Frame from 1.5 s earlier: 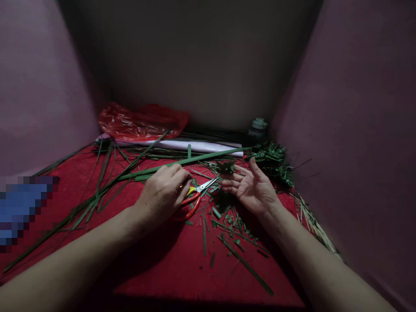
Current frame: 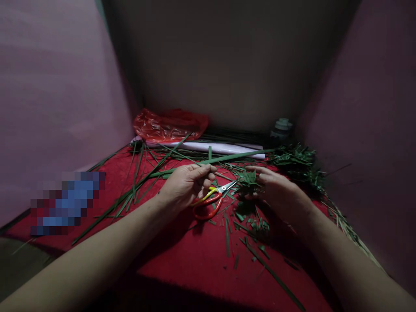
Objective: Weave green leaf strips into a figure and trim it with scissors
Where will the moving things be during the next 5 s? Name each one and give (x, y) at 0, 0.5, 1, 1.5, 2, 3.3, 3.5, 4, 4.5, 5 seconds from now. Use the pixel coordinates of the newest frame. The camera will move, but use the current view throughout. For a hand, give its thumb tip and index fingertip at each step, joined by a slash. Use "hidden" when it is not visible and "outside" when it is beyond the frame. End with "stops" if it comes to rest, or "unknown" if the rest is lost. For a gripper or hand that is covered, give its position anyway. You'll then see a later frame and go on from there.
scissors with red and yellow handles: (217, 193) (217, 193) (222, 195) (218, 175) hidden (234, 181) (233, 180) (236, 183) (229, 184) (230, 187)
woven green leaf figure: (247, 183) (247, 212) (245, 212) (248, 206) (242, 211) (243, 202) (243, 201) (251, 199) (250, 196) (251, 193)
left hand: (212, 168)/(216, 171) (219, 171)/(223, 179) (211, 199)/(207, 194) (215, 190)/(206, 193) unknown
right hand: (258, 177)/(248, 170) (228, 196)/(222, 200) (233, 182)/(230, 180) (241, 180)/(238, 173) (237, 184)/(236, 176) (239, 180)/(243, 172) (241, 179)/(243, 174) (242, 176)/(242, 172) (246, 170)/(244, 171) (249, 168)/(246, 169)

